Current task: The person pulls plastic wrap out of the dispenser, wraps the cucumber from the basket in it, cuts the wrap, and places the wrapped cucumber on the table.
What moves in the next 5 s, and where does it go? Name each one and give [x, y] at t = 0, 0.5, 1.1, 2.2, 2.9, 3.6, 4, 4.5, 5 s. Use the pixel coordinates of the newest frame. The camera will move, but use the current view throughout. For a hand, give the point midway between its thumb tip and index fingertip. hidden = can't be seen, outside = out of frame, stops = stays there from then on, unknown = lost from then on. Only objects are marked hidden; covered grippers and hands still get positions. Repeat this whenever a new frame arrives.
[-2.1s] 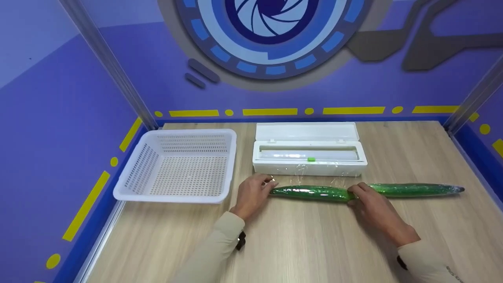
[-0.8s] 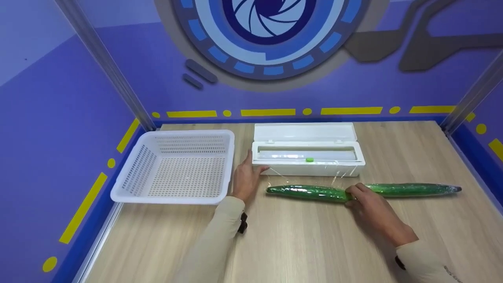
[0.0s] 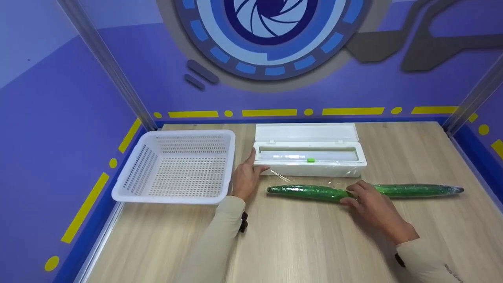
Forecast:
small green slide cutter: [311, 160] [311, 160] [311, 160] [311, 160] [328, 160] [336, 161] [339, 161] [353, 161] [354, 161]
right hand: [347, 198] [331, 173] [314, 163] [315, 164] [332, 164] [340, 164] [343, 164] [357, 165] [359, 165]

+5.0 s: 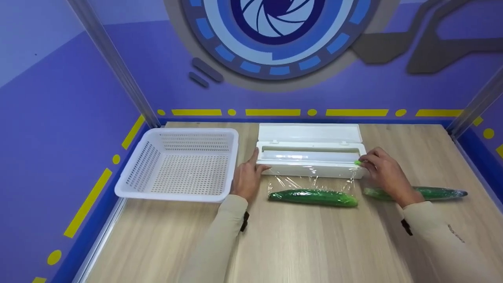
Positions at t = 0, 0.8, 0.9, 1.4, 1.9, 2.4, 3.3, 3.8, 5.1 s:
clear plastic wrap sheet: [312, 180] [312, 180] [312, 180] [312, 180] [312, 181] [312, 181] [314, 186] [314, 190] [314, 201]
left hand: [266, 158] [265, 159] [265, 159] [265, 159] [265, 160] [269, 166] [277, 181] [276, 188] [277, 210]
right hand: [362, 166] [364, 168] [362, 170] [359, 171] [361, 173] [360, 174] [361, 183] [364, 193] [361, 217]

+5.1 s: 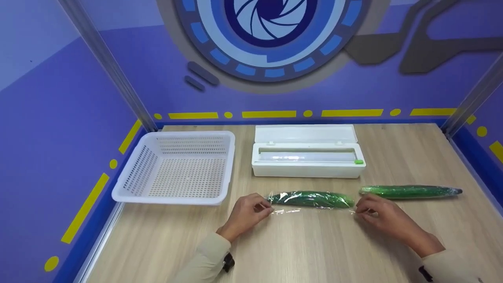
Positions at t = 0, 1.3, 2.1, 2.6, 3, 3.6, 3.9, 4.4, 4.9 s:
left hand: [274, 211] [278, 200] [276, 198] [276, 197] [276, 196] [274, 198] stops
right hand: [358, 217] [345, 204] [346, 202] [344, 203] [348, 203] [346, 205] [345, 200] [346, 198] [344, 203]

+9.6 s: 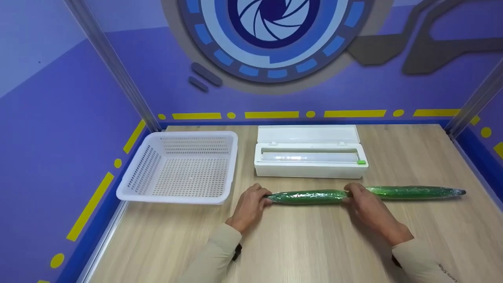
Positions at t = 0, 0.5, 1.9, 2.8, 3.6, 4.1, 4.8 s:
green cucumber: [309, 197] [310, 196] [318, 203] [339, 207] [363, 209] [375, 210] [396, 211]
clear plastic wrap sheet: [309, 197] [310, 196] [318, 203] [339, 207] [363, 209] [375, 210] [396, 211]
left hand: [275, 200] [274, 198] [281, 204] [301, 211] [321, 213] [334, 216] [352, 216]
right hand: [346, 198] [345, 200] [355, 208] [377, 210] [399, 211] [412, 212] [433, 212]

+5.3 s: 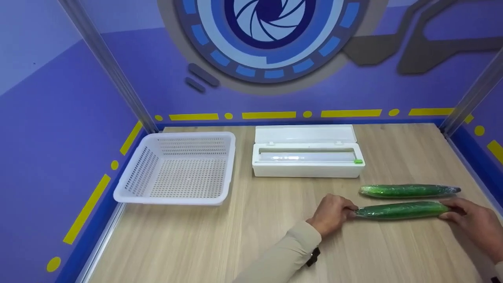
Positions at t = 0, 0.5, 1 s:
green cucumber: [403, 211] [413, 210] [416, 210]
clear plastic wrap sheet: [403, 211] [413, 210] [416, 210]
left hand: [358, 213] [369, 213] [372, 212]
right hand: [443, 212] [456, 209] [460, 208]

